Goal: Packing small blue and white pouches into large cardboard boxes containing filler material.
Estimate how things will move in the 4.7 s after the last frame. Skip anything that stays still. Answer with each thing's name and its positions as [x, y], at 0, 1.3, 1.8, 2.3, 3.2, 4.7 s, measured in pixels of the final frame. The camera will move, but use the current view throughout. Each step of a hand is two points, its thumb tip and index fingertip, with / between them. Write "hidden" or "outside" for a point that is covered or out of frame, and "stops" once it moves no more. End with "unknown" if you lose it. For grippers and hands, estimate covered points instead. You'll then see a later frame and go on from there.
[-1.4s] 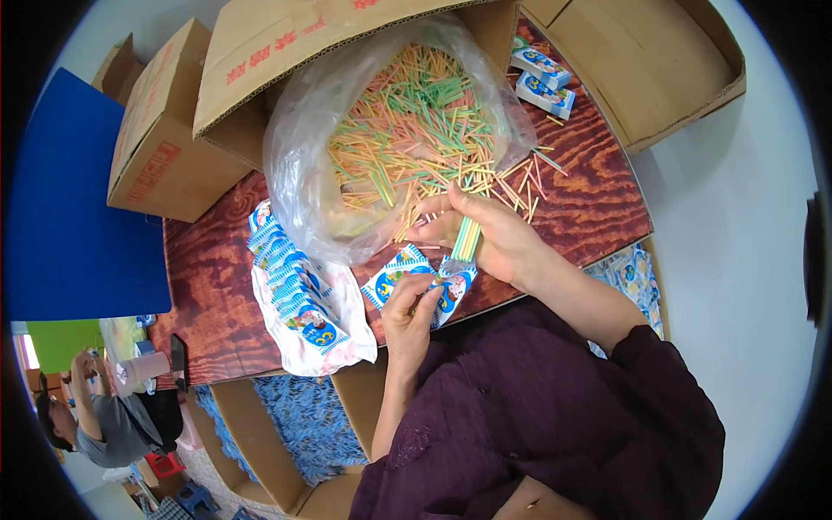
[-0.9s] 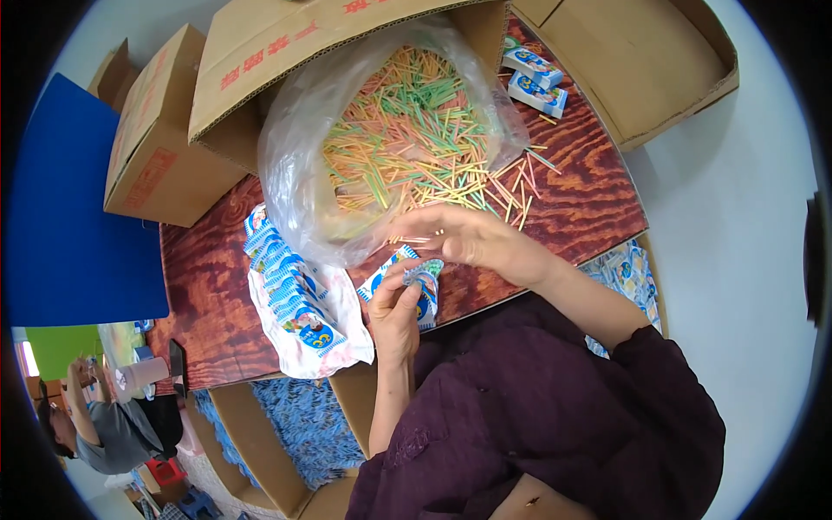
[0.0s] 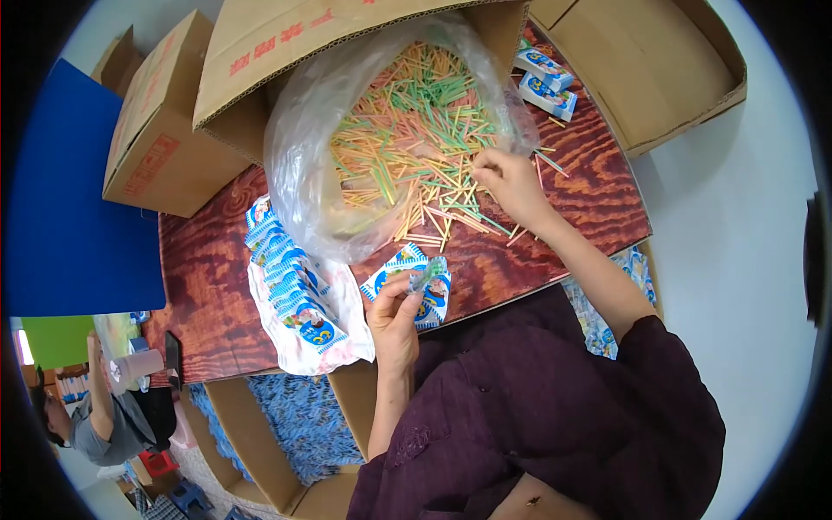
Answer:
blue and white pouch: [428, 289] [420, 292] [401, 306] [309, 331] [316, 335] [316, 335]
blue and white pouch: hidden hidden [402, 325] [402, 325] [412, 291] [418, 276]
left hand: [416, 295]/[411, 280] [424, 294]/[412, 273] [402, 307]/[402, 295] [294, 321]/[287, 317] [404, 304]/[392, 307] [409, 289]/[401, 293]
right hand: [475, 173]/[480, 175] [436, 285]/[414, 268] [417, 304]/[396, 295] [420, 296]/[409, 289] [418, 295]/[410, 275] [437, 114]/[450, 105]

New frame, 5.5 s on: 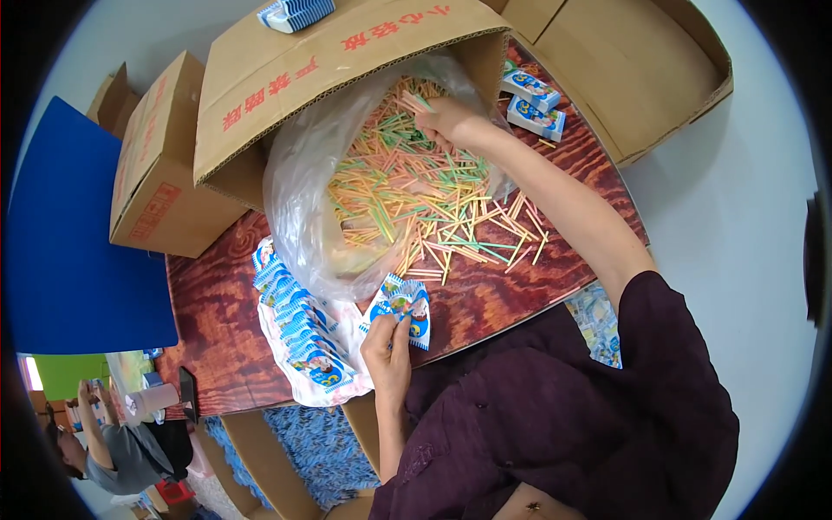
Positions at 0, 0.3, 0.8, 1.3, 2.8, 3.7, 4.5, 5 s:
blue and white pouch: [410, 313] [397, 302] [461, 273] [407, 305] [459, 332] [449, 332] [447, 341] [434, 346]
bundle of colored candy sticks: [417, 105] [433, 200] [452, 245] [469, 291] [463, 286] [471, 286] [454, 321] hidden
left hand: [406, 321]/[399, 331] [398, 308]/[403, 308] [445, 282]/[443, 281] [396, 315]/[400, 302] [449, 333]/[451, 327] [439, 329]/[440, 323] [442, 328]/[444, 317] [431, 328]/[432, 321]
right hand: [420, 125]/[428, 132] [429, 216]/[425, 223] [437, 284]/[429, 274] [451, 296]/[456, 297] [445, 241]/[425, 271] [464, 243]/[444, 264] [435, 321]/[415, 315] [437, 318]/[428, 310]

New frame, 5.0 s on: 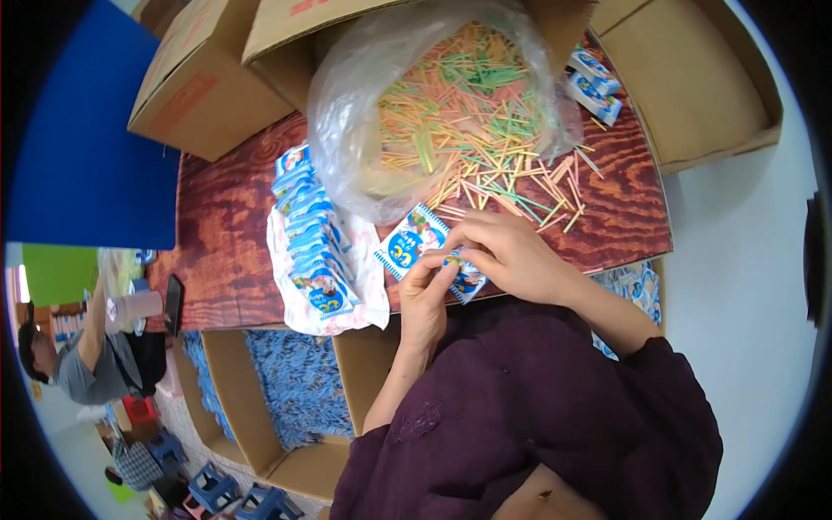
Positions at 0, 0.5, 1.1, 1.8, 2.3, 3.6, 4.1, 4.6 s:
blue and white pouch: [464, 276] [451, 285] [403, 312] [344, 300] hidden hidden hidden hidden
stack of blue and white pouches: [317, 260] [317, 260] [317, 260] [317, 260] [327, 259] [341, 248] [340, 176] [305, 239]
left hand: [450, 269]/[452, 262] [446, 286]/[446, 272] [400, 307]/[400, 301] [377, 334]/[306, 340] [373, 274]/[300, 284] [380, 283]/[297, 288] [316, 415]/[312, 410] [338, 410]/[351, 414]
right hand: [463, 256]/[455, 246] [461, 276]/[470, 271] [410, 304]/[418, 292] [336, 273]/[335, 265] [324, 262]/[326, 253] [336, 220]/[333, 216] [316, 152]/[316, 152] [265, 224]/[263, 224]

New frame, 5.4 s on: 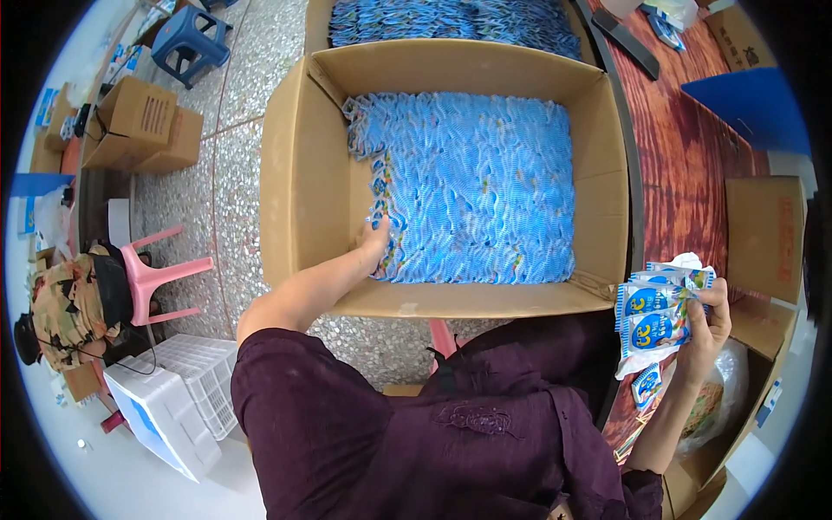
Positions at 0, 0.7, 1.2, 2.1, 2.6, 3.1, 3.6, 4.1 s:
stack of blue and white pouches: [658, 312] [448, 266] [416, 242] [357, 256] [370, 266] [372, 269] [362, 263] [362, 263]
stack of blue and white pouches: [689, 308] [689, 308] [689, 308] [689, 308] [689, 308] [689, 308] [689, 308] [671, 309]
left hand: [381, 216]/[372, 221] [396, 221]/[393, 248] [383, 214]/[413, 233] [344, 223]/[337, 223] [372, 227]/[376, 242] [373, 247]/[373, 253] [366, 239]/[360, 242] [351, 217]/[340, 216]
right hand: [690, 298]/[696, 300] [466, 236]/[469, 235] [438, 215]/[441, 214] [353, 230]/[355, 228] [386, 288]/[375, 284] [395, 290]/[387, 277] [617, 317]/[609, 297] [688, 313]/[721, 290]

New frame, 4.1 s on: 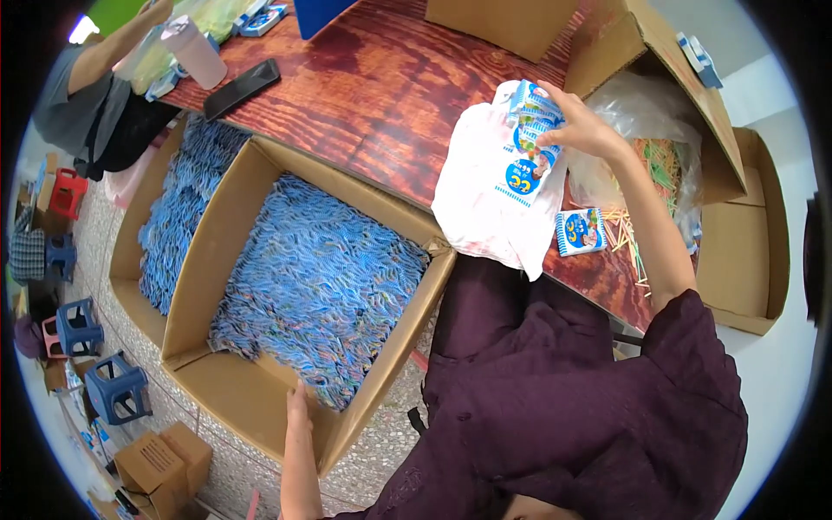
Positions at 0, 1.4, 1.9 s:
stack of blue and white pouches: [530, 156] [560, 123] [314, 352]
left hand: [300, 381]/[298, 384] [298, 351]/[314, 349] [263, 379]/[289, 372]
right hand: [542, 143]/[543, 84] [579, 102]/[575, 102] [299, 329]/[305, 328]

